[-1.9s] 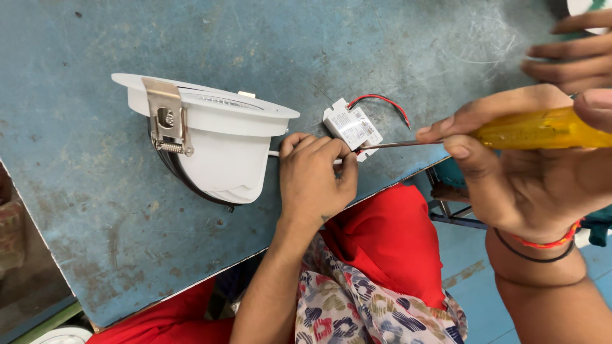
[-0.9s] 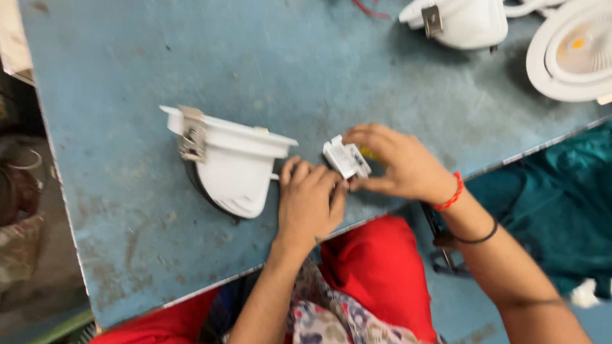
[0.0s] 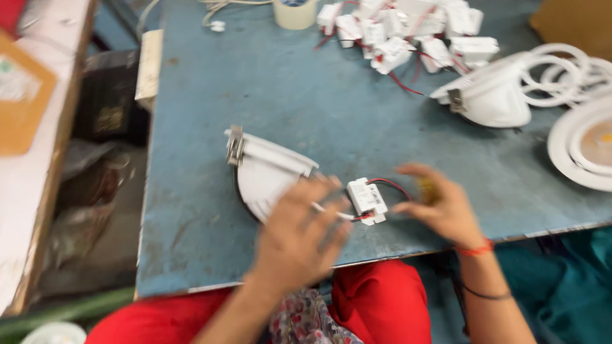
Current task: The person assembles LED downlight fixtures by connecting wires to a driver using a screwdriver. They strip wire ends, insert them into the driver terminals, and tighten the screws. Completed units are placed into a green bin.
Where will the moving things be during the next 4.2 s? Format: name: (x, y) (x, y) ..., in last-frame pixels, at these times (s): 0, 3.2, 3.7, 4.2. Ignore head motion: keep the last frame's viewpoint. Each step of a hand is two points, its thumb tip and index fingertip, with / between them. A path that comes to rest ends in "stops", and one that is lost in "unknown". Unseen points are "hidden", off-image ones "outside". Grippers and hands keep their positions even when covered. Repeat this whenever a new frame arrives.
yellow-handled screwdriver: (427, 190) (479, 163) (519, 182) (545, 188)
right hand: (403, 207)/(407, 168) (462, 164)/(468, 157) (479, 173)/(484, 164) (482, 177)/(485, 166)

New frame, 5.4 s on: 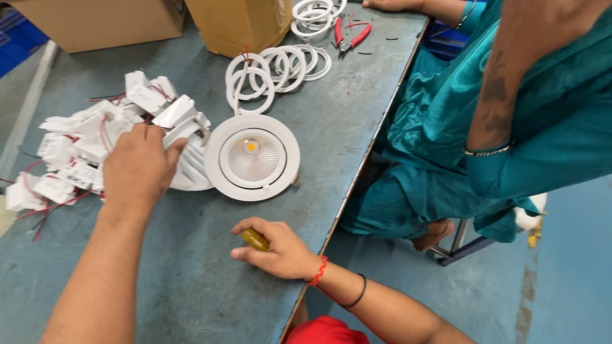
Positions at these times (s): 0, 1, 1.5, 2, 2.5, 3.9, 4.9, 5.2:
yellow-handled screwdriver: (255, 240) (240, 222) (229, 211) stops
white LED downlight: (189, 156) outside outside outside outside outside outside outside
left hand: (183, 145)/(159, 140) outside outside outside outside outside outside outside
right hand: (234, 255)/(236, 234) (221, 242)/(217, 229) (108, 330)/(88, 319) outside outside outside outside outside

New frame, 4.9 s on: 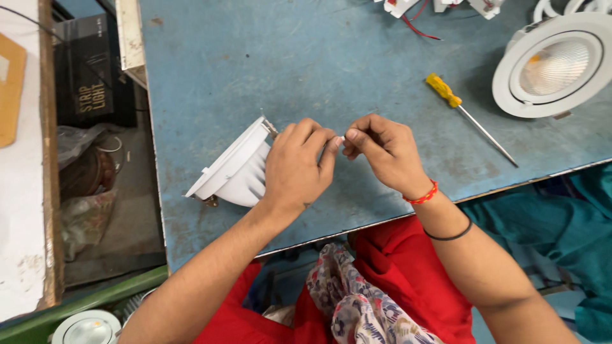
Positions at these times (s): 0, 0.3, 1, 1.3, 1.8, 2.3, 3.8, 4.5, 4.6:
white LED downlight: (237, 169) (243, 165) (273, 166) (294, 187) hidden hidden hidden (253, 98) (248, 75)
left hand: (340, 141)/(333, 140) (340, 145)/(332, 146) (328, 152)/(329, 146) (286, 147)/(291, 139) (275, 149)/(271, 147) (274, 147)/(269, 147) (306, 129)/(298, 139) (296, 114)/(293, 120) (305, 107)/(299, 109)
right hand: (354, 132)/(351, 138) (365, 131)/(359, 136) (353, 148)/(351, 141) (343, 150)/(339, 145) (349, 128)/(341, 126) (336, 145)/(329, 143) (352, 123)/(341, 111) (272, 156)/(264, 156) (275, 128)/(266, 129)

